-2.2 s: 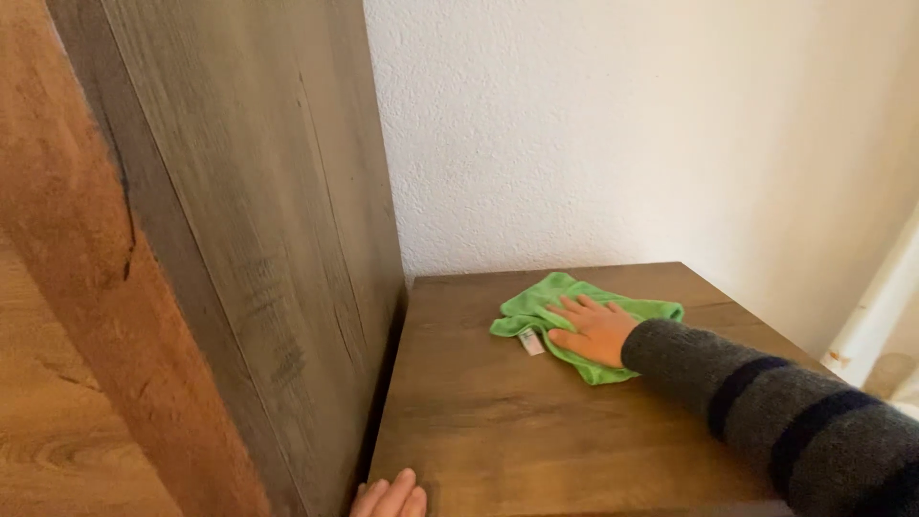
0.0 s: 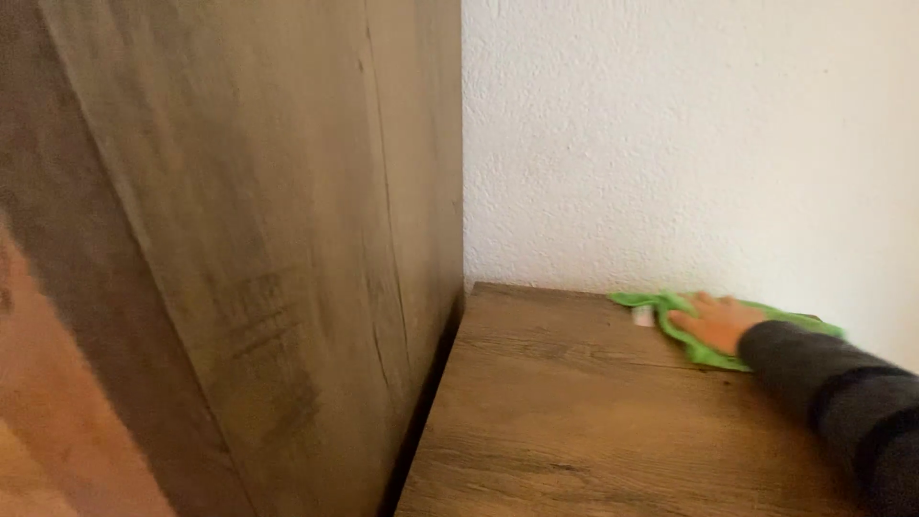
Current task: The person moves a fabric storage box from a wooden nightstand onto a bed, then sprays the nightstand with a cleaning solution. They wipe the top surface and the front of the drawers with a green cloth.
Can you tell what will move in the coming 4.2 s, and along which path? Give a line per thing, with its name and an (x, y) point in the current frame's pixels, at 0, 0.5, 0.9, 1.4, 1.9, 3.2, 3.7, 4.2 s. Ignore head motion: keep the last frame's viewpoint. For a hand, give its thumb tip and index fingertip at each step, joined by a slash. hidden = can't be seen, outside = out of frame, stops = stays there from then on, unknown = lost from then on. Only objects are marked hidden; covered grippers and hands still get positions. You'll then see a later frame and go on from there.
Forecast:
green cleaning cloth: (718, 327) (551, 310) (522, 329) (481, 419) outside outside outside (670, 462)
right hand: (701, 332)/(674, 320) (511, 303)/(520, 286) (475, 337)/(484, 315) (424, 442)/(426, 385) outside/(388, 463) outside outside/(877, 485) (606, 467)/(606, 397)

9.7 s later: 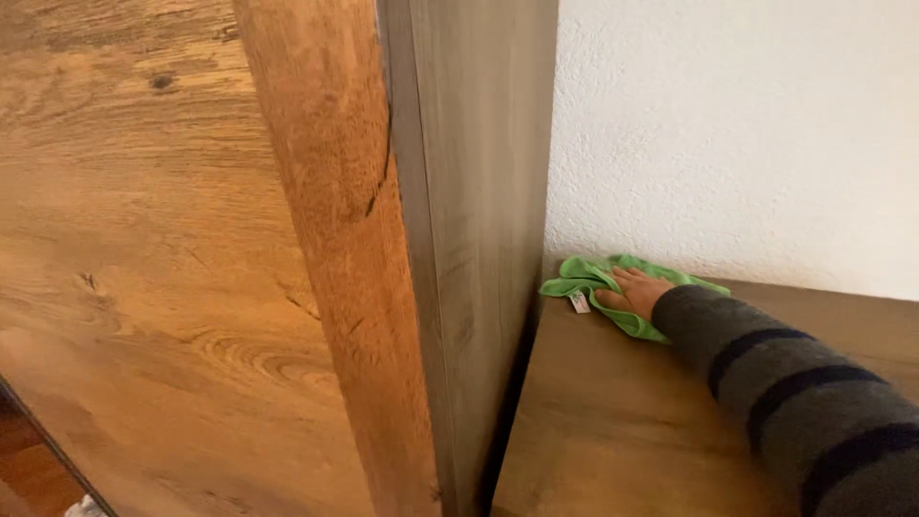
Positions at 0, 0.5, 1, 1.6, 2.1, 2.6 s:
green cleaning cloth: (626, 293) (725, 340) (820, 473) (694, 481) (614, 420) (678, 399)
right hand: (595, 295)/(602, 276) (689, 346)/(687, 315) (774, 485)/(766, 403) (635, 488)/(624, 411) (563, 420)/(554, 363) (632, 400)/(632, 347)

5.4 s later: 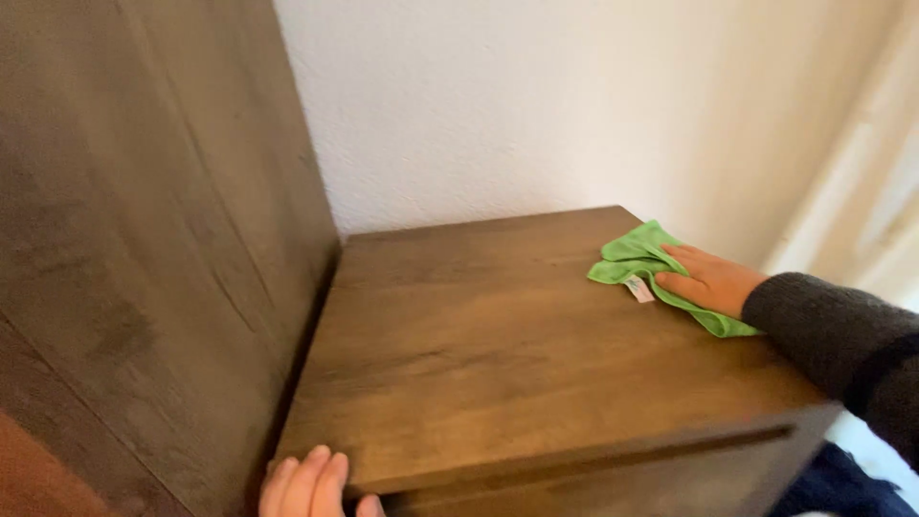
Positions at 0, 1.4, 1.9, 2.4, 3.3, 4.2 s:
green cleaning cloth: (663, 276) (766, 406) (727, 436) (633, 464) (512, 476) (723, 444)
left hand: (368, 505)/(337, 460) (339, 489)/(323, 442) (342, 490)/(325, 442) (350, 488)/(333, 439) (358, 512)/(341, 437) (361, 508)/(339, 440)
right hand: (662, 280)/(660, 248) (741, 453)/(795, 411) (683, 439)/(714, 430) (559, 441)/(602, 470) (428, 484)/(467, 480) (658, 424)/(679, 427)

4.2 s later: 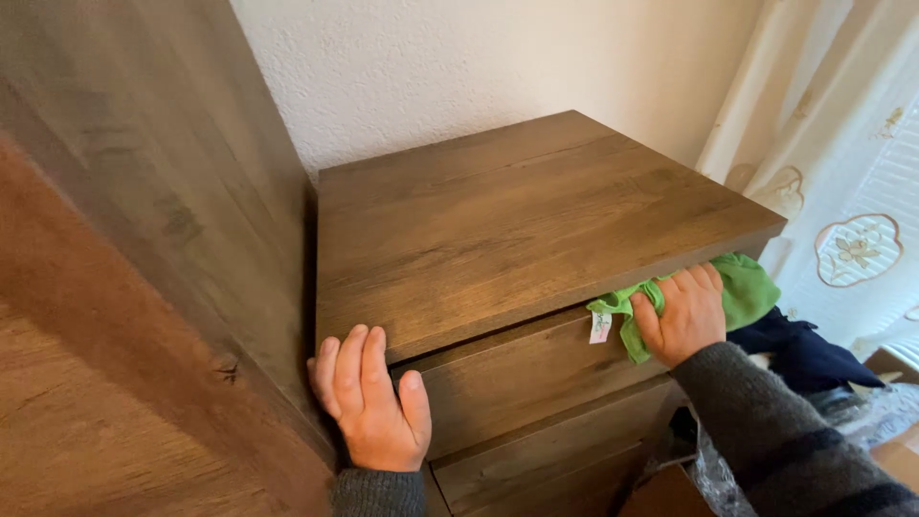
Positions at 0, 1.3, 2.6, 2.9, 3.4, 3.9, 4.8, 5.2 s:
green cleaning cloth: (689, 299) (412, 405) (705, 320) (701, 339) (626, 378) (542, 407) (419, 455) (411, 362)
left hand: (410, 378)/(378, 335) outside outside/(480, 505) outside/(475, 510) outside outside (400, 474)/(385, 433) (408, 377)/(406, 346)
right hand: (637, 295)/(653, 295) (376, 430)/(373, 430) (695, 309)/(726, 296) (695, 341)/(704, 337) (605, 372)/(594, 381) (510, 406)/(524, 404) (584, 389)/(574, 365) (726, 232)/(740, 190)

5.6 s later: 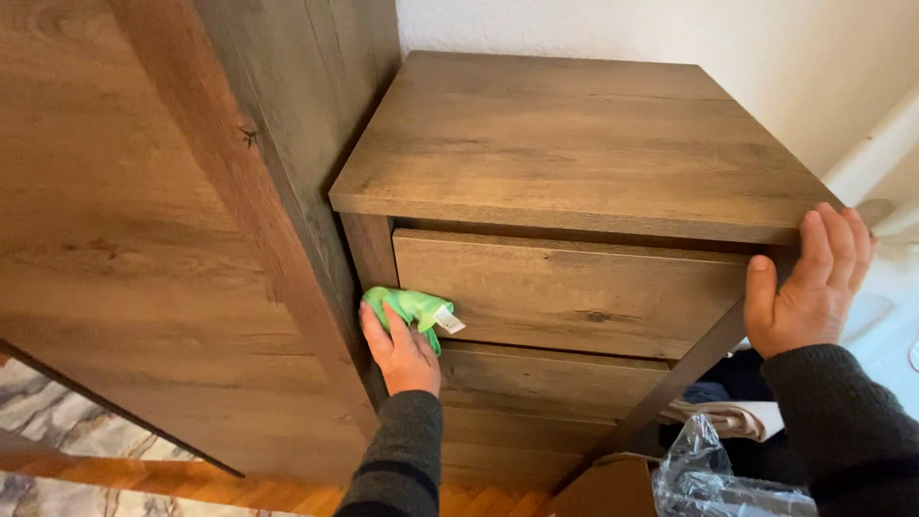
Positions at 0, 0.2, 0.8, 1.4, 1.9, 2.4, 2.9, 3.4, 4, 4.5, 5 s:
green cleaning cloth: (405, 312) (406, 328) (522, 365) (615, 383) (483, 365) (449, 366) (596, 379) (653, 393) (508, 385) (420, 368) (413, 317)
left hand: (410, 331)/(385, 304) (417, 343)/(380, 324) (539, 382)/(512, 360) (630, 391)/(643, 366) (479, 384)/(498, 350) (454, 382)/(456, 352) (601, 390)/(623, 388) (676, 410)/(707, 394) (515, 396)/(537, 390) (416, 386)/(431, 375) (428, 340)/(406, 314)
right hand: (764, 258)/(809, 219) (755, 259)/(806, 217) (747, 258)/(810, 214) (757, 263)/(811, 218) (770, 260)/(830, 213) (762, 262)/(837, 216) (733, 261)/(817, 215) (730, 260)/(814, 214) (747, 250)/(824, 200) (785, 289)/(882, 243) (645, 488)/(664, 473)

